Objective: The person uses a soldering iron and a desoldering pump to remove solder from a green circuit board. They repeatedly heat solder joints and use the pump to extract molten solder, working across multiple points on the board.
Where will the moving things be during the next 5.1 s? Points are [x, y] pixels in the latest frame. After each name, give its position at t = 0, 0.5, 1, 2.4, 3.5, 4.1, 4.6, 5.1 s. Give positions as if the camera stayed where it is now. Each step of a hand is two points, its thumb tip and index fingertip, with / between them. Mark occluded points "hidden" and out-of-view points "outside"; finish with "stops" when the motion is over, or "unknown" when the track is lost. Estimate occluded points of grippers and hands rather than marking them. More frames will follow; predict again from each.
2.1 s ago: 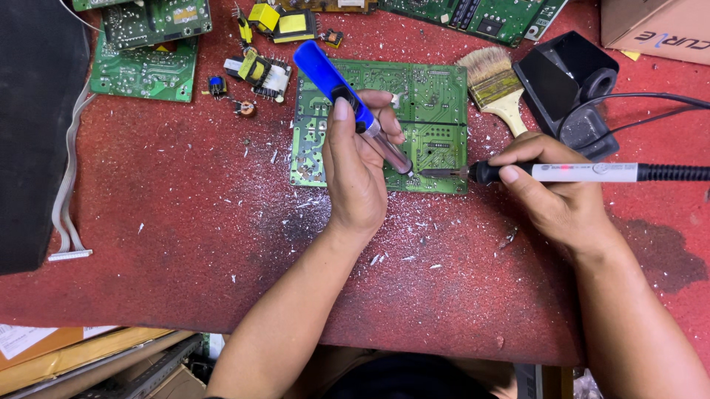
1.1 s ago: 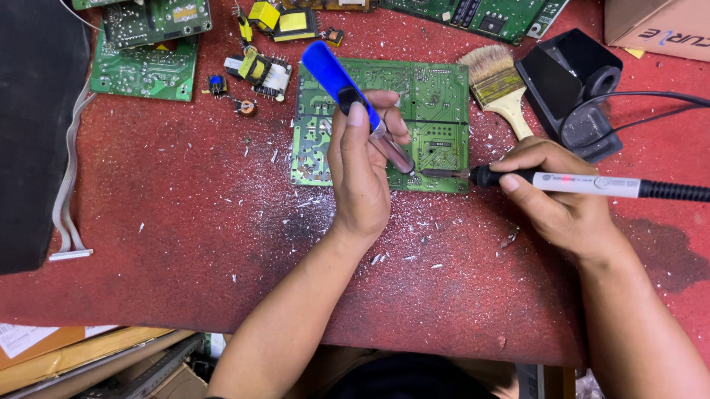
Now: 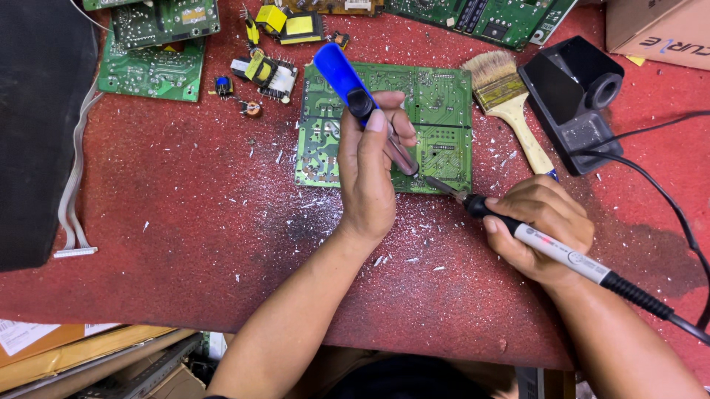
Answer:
blue and silver desoldering pump: [368, 114] [367, 113] [364, 111] [368, 113] [348, 127] [343, 115] [336, 100] [354, 105]
white and black soldering iron: [541, 242] [534, 245] [506, 263] [503, 261] [562, 166] [560, 163] [559, 161] [558, 152]
left hand: [375, 118]/[396, 100] [375, 117]/[396, 100] [372, 113]/[393, 96] [377, 115]/[395, 96] [321, 97]/[358, 79] [309, 100]/[365, 93] [330, 89]/[342, 69] [353, 104]/[361, 75]
right hand: [487, 217]/[492, 206] [477, 219]/[488, 209] [460, 226]/[468, 220] [457, 224]/[467, 218] [526, 148]/[529, 157] [526, 146]/[529, 157] [521, 147]/[525, 157] [512, 146]/[518, 150]

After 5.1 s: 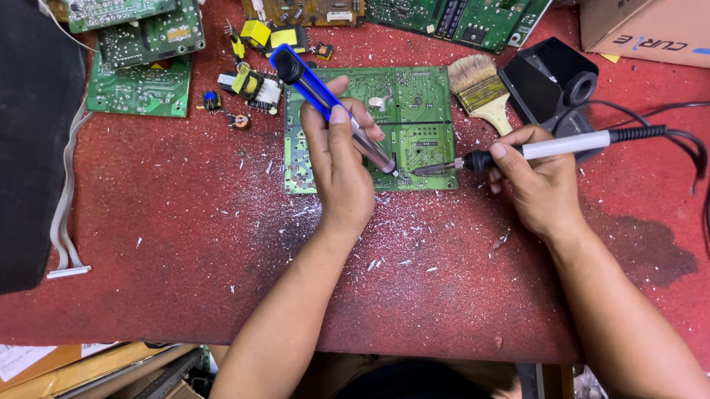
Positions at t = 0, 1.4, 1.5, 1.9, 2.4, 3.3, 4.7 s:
blue and silver desoldering pump: [337, 114] [320, 145] [325, 140] [314, 130] [323, 104] [303, 134] [355, 124]
white and black soldering iron: [539, 150] [543, 156] [542, 156] [543, 156] [544, 157] [545, 158] [576, 148]
left hand: [335, 113]/[343, 85] [257, 113]/[335, 154] [283, 104]/[344, 135] [284, 108]/[315, 89] [332, 102]/[324, 65] [279, 112]/[317, 117] [366, 123]/[379, 102]
right hand: [494, 146]/[501, 150] [487, 155]/[492, 151] [487, 155]/[492, 153] [486, 155]/[492, 153] [486, 157]/[493, 152] [489, 156]/[494, 151] [540, 133]/[542, 146]

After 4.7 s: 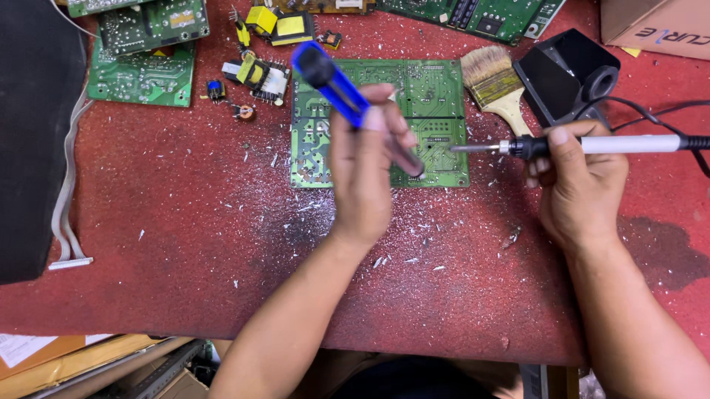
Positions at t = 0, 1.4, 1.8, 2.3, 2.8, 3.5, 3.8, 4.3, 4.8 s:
blue and silver desoldering pump: [364, 117] [319, 112] [326, 109] [330, 108] [330, 109] [332, 110] [330, 109] [326, 99] [333, 101]
white and black soldering iron: [593, 145] [558, 152] [556, 151] [557, 152] [558, 171] [554, 192] [552, 195] [555, 188] [553, 194]
left hand: [376, 117]/[389, 95] [284, 91]/[328, 70] [302, 93]/[330, 70] [312, 96]/[334, 73] [317, 97]/[334, 73] [336, 102]/[336, 73] [333, 103]/[333, 71] [332, 92]/[314, 52] [330, 96]/[354, 74]
right hand: [556, 129]/[556, 142] [513, 145]/[518, 148] [511, 144]/[515, 149] [501, 149]/[510, 147] [495, 165]/[512, 161] [490, 180]/[507, 172] [491, 181]/[504, 172] [495, 177]/[506, 171] [492, 184]/[505, 171]

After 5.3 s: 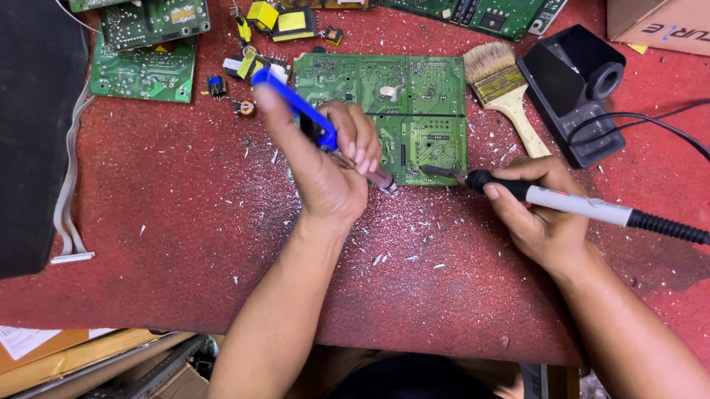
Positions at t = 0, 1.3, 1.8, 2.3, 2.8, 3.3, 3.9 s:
blue and silver desoldering pump: [327, 137] [343, 104] [360, 107] [354, 140] [347, 124] [344, 119] [338, 110]
white and black soldering iron: [552, 199] [559, 186] [586, 151] [567, 150] [565, 136] [551, 133] [552, 134]
left hand: [266, 103]/[345, 154] [334, 99]/[343, 68] [370, 110]/[378, 80] [317, 91]/[364, 161] [328, 95]/[342, 63] [327, 97]/[362, 77] [344, 105]/[351, 71]
right hand: [493, 188]/[503, 174] [497, 176]/[507, 166] [554, 134]/[557, 138] [531, 138]/[523, 147] [549, 128]/[536, 129] [518, 132]/[513, 133] [517, 133]/[513, 135]

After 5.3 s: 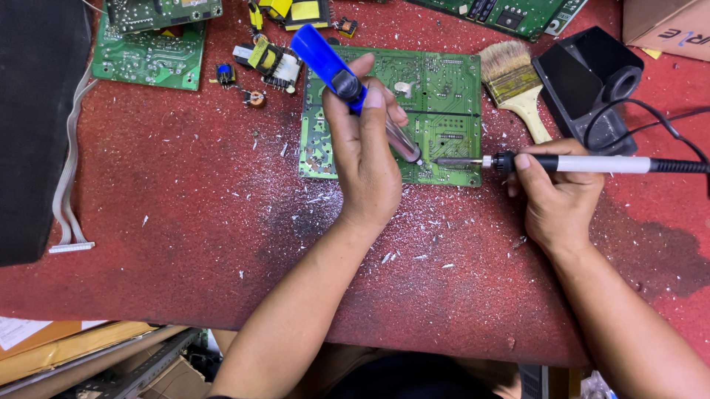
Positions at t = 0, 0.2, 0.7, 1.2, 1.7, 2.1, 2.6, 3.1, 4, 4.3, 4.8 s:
white and black soldering iron: [570, 163] [570, 165] [566, 159] [562, 157] [561, 159] [560, 157] [567, 172] [569, 189] [563, 201] [552, 219] [573, 163]
left hand: [371, 97]/[367, 64] [371, 96]/[369, 64] [374, 97]/[369, 63] [374, 96]/[372, 64] [377, 98]/[374, 65] [381, 96]/[377, 64] [377, 92]/[369, 52] [381, 94]/[375, 56] [384, 94]/[378, 54] [386, 94]/[379, 55] [390, 96]/[383, 57]
right hand: [520, 154]/[526, 159] [518, 155]/[525, 161] [513, 156]/[523, 154] [516, 161]/[524, 151] [513, 164]/[521, 150] [515, 164]/[522, 148] [509, 180]/[524, 158] [506, 186]/[521, 169] [502, 194]/[518, 174] [489, 208]/[503, 188] [509, 164]/[518, 148]

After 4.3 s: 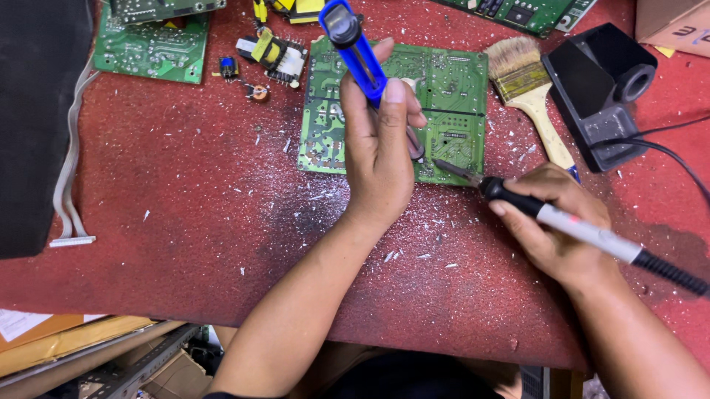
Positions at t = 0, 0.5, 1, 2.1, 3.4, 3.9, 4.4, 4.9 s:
blue and silver desoldering pump: [375, 89] [378, 89] [378, 89] [374, 88] [361, 83] stops
white and black soldering iron: [560, 221] [583, 163] [578, 139] [566, 97] [541, 240] [559, 218] [566, 205] [562, 190]
left hand: [393, 89]/[386, 49] [397, 91]/[390, 52] [398, 90]/[389, 51] [391, 89]/[385, 48] [372, 79]/[368, 38] [376, 80]/[368, 38] [377, 79]/[370, 38] [372, 85]/[365, 45]
right hand: [495, 208]/[510, 187] [516, 163]/[526, 147] [537, 134]/[526, 138] [496, 113]/[501, 114] [495, 222]/[501, 203] [516, 206]/[521, 187] [522, 195]/[523, 175] [519, 186]/[522, 165]

